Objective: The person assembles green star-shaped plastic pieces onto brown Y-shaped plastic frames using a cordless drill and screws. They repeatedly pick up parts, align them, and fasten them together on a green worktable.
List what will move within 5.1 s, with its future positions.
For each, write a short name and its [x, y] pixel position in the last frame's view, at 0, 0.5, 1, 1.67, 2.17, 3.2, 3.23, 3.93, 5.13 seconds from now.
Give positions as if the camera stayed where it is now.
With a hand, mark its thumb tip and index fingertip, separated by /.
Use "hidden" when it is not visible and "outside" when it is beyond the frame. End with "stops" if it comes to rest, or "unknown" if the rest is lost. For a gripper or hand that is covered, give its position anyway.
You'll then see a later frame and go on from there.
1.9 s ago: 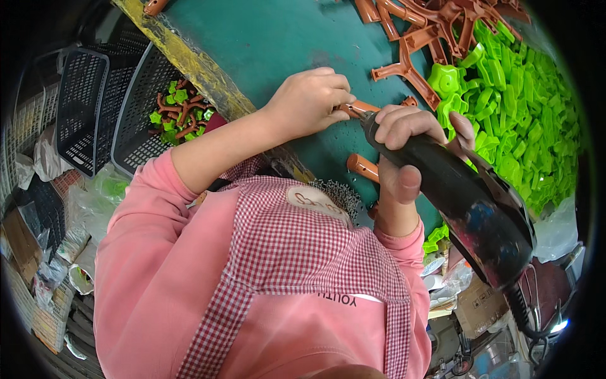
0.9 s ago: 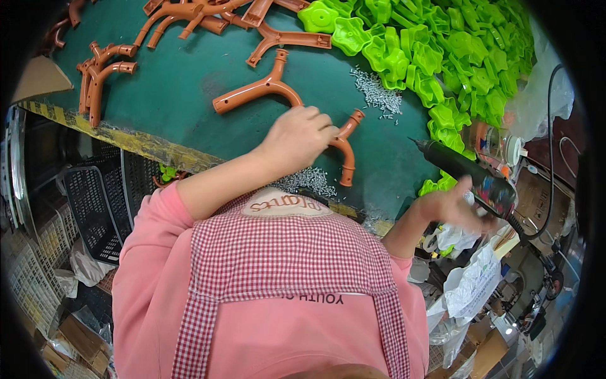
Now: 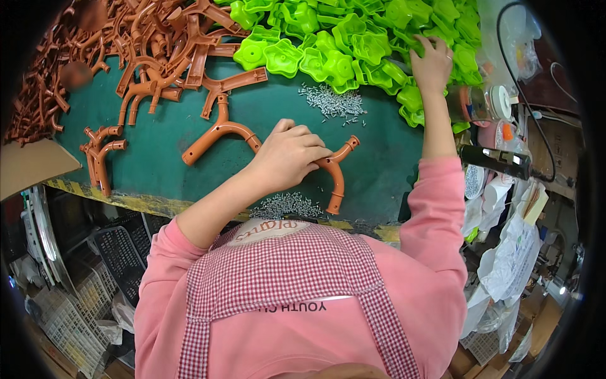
black electric screwdriver: [494, 160] [494, 160] [494, 160] [494, 160] [494, 160] [494, 160] [494, 160] [478, 167] [436, 150]
brown Y-shaped plastic frame: [328, 161] [317, 157] [307, 146] [307, 146] [298, 145] [298, 126] [298, 126] [295, 130] [291, 135]
green star-shaped plastic shell: hidden hidden [369, 157] [346, 170] [336, 163] [341, 167] [342, 168] [339, 171] [337, 173]
green star-shaped plastic cap: hidden hidden hidden hidden hidden [366, 149] [366, 151] [347, 161] [340, 165]
left hand: [311, 164]/[324, 151] [330, 159]/[326, 149] [323, 156]/[325, 145] [319, 161]/[327, 152] [318, 162]/[325, 154] [341, 163]/[355, 130] [345, 167]/[360, 133] [326, 174]/[338, 146] [353, 143]/[354, 133]
right hand: [416, 45]/[417, 34] [400, 54]/[401, 48] [389, 163]/[386, 155] [351, 155]/[347, 145] [345, 153]/[342, 145] [385, 133]/[369, 129] [383, 138]/[366, 134] [474, 174]/[480, 159] [434, 160]/[436, 110]

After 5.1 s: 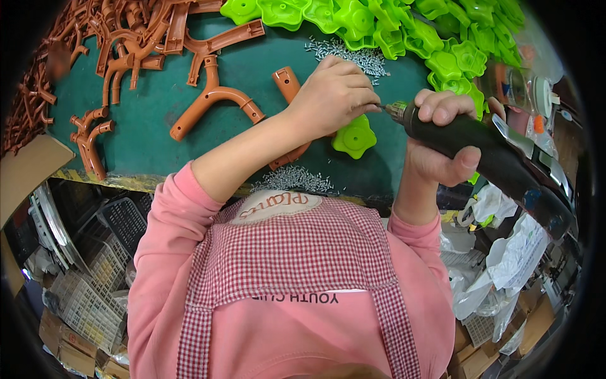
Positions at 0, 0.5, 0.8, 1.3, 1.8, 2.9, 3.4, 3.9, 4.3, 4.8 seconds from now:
black electric screwdriver: [483, 156] [481, 196] [468, 216] [476, 208] [439, 204] [491, 173] [477, 174] stops
brown Y-shaped plastic frame: [295, 99] [295, 99] [295, 99] [301, 101] [301, 101] [224, 224] hidden hidden hidden hidden
brown Y-shaped plastic frame: [213, 93] [213, 93] [213, 93] [213, 93] [213, 93] hidden [221, 99] [226, 116] stops
green star-shaped plastic shell: [351, 145] hidden hidden hidden hidden [238, 162] hidden hidden hidden hidden
green star-shaped plastic cap: [355, 136] [355, 136] [355, 136] [355, 139] [353, 134] [225, 170] hidden hidden hidden hidden
left hand: [372, 111]/[374, 100] [363, 141]/[363, 132] [354, 149]/[352, 138] [356, 153]/[364, 106] [356, 151]/[363, 108] [262, 173]/[242, 106] [218, 115]/[212, 92] [214, 116]/[224, 97] [251, 118]/[248, 103] [249, 117]/[250, 105]
right hand: [475, 162]/[479, 92] [471, 231]/[489, 109] [446, 247]/[488, 131] [463, 215]/[493, 135] [384, 188]/[424, 120] [468, 150]/[495, 118] [450, 140]/[486, 160] [319, 29]/[326, 24] [390, 26]/[396, 23] [411, 30]/[419, 25]

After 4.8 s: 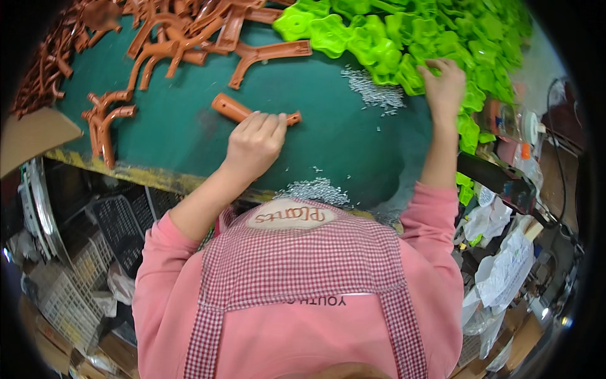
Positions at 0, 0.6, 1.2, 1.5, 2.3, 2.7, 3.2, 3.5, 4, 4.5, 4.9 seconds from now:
brown Y-shaped plastic frame: [260, 121] [270, 131] [280, 164] [284, 158] [288, 159] [298, 171] [288, 164] [258, 124] [283, 125] stops
green star-shaped plastic shell: hidden [342, 124] [342, 124] [342, 124] [342, 124] [342, 124] [342, 124] [342, 130] [324, 133] stops
left hand: [278, 128]/[281, 116] [289, 138]/[292, 126] [281, 181]/[277, 155] [295, 170]/[288, 148] [296, 169]/[291, 146] [299, 185]/[297, 160] [283, 180]/[284, 147] [243, 123]/[250, 109] [302, 137]/[306, 127] [296, 140]/[306, 131] [299, 138]/[310, 128]
right hand: [422, 67]/[428, 62] [303, 138]/[308, 124] [295, 176]/[301, 147] [293, 163]/[296, 142] [295, 161]/[301, 144] [299, 181]/[299, 162] [301, 171]/[308, 148] [344, 149]/[348, 141] [345, 148]/[340, 140] [345, 147]/[350, 135] [380, 74]/[397, 43]

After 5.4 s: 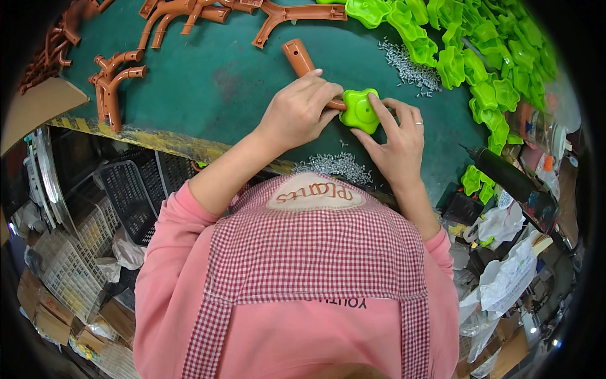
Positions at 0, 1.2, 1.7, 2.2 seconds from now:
black electric screwdriver: [516, 185] [498, 153] [499, 187] [467, 172]
green star-shaped plastic cap: [362, 110] [360, 111] [374, 98] [366, 112]
left hand: [337, 108]/[338, 94] [355, 126]/[366, 89] [377, 134]/[380, 126] [368, 132]/[365, 93]
right hand: [359, 131]/[371, 96] [461, 121]/[501, 103] [474, 192]/[519, 117] [413, 160]/[464, 85]

